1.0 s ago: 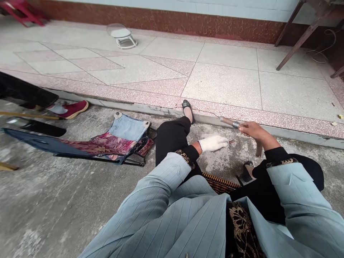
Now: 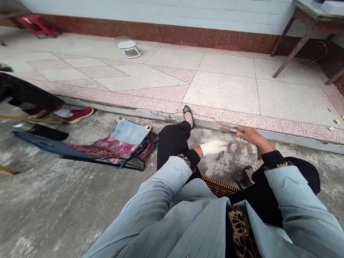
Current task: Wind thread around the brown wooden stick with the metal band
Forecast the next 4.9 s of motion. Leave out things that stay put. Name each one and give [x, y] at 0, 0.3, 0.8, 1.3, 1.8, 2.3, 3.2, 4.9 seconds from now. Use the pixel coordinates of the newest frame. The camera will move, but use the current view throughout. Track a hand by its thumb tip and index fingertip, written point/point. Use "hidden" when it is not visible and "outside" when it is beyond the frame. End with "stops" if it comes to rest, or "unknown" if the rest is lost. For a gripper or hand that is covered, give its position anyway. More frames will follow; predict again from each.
brown wooden stick with metal band: [237, 131] [236, 151] [241, 130] [236, 138] [233, 155] [233, 149] [234, 139] hidden
right hand: [236, 134]/[234, 127] [237, 152]/[233, 151] [237, 134]/[236, 127] [236, 142]/[228, 135] [236, 157]/[229, 153] unknown

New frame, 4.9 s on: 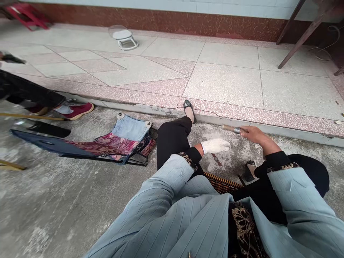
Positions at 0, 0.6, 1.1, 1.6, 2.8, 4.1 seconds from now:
brown wooden stick with metal band: hidden [241, 128] [235, 149] [237, 129] [236, 153] [242, 129]
left hand: [228, 146]/[226, 147] [230, 145]/[230, 141] [226, 139]/[227, 139] [231, 145]/[229, 148] [229, 148]/[228, 150] [233, 148]/[231, 151]

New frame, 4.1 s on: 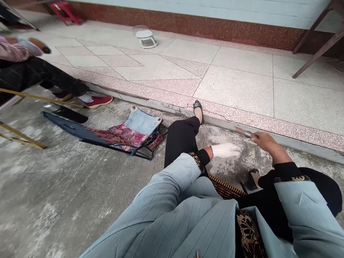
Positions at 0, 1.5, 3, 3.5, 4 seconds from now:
brown wooden stick with metal band: [251, 135] [252, 132] [247, 140] [245, 154] [246, 140]
left hand: [240, 154]/[238, 157] [237, 151]/[238, 146] [239, 145]/[236, 148] [236, 145]/[236, 146] [238, 150]/[236, 153]
right hand: [251, 138]/[251, 138] [249, 135]/[249, 137] [249, 142]/[245, 144] [247, 158]/[242, 155] [245, 143]/[244, 139]

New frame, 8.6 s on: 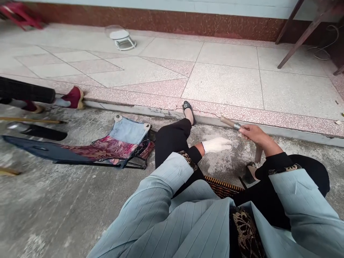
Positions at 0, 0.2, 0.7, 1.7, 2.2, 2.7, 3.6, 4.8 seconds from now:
brown wooden stick with metal band: [241, 128] [235, 151] [236, 144] [238, 130] [231, 150] [237, 133] [236, 149] [241, 133]
left hand: [225, 137]/[225, 139] [222, 130]/[224, 131] [227, 144]/[227, 146] [234, 148]/[229, 152] [227, 139]/[226, 141] [232, 146]/[229, 150] [229, 143]/[227, 146] unknown
right hand: [237, 131]/[238, 134] [237, 152]/[237, 152] unknown

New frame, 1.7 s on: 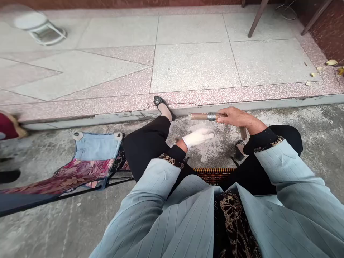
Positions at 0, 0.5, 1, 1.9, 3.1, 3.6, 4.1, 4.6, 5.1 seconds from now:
brown wooden stick with metal band: [216, 116] [213, 138] [216, 119] [219, 135] [219, 119] [221, 122] [217, 117] [217, 140] [220, 113]
left hand: [216, 135]/[212, 140] [207, 127]/[208, 130] [214, 134]/[212, 138] [210, 131]/[209, 134] unknown
right hand: [217, 121]/[217, 121] [219, 141]/[219, 141] [217, 123]/[221, 122] [223, 136]/[224, 135] [220, 123]/[219, 125] [223, 126]/[226, 124] [219, 124]/[218, 125] [222, 142]/[222, 140] [220, 116]/[222, 118]

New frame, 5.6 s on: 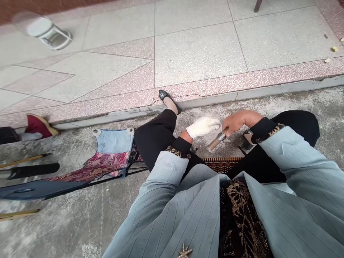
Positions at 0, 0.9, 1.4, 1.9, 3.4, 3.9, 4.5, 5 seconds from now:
brown wooden stick with metal band: [223, 135] [224, 128] [226, 104] [223, 107] [226, 107] [227, 121] [225, 105] [227, 120]
left hand: [218, 126]/[218, 127] [215, 120]/[215, 122] [220, 125]/[218, 129] [216, 118]/[216, 123] unknown
right hand: [228, 135]/[230, 134] [228, 131]/[231, 130] [227, 107]/[229, 106] [221, 110]/[221, 113] [226, 113]/[219, 111] [229, 124]/[231, 123] [224, 109]/[223, 108] [229, 124]/[222, 123]

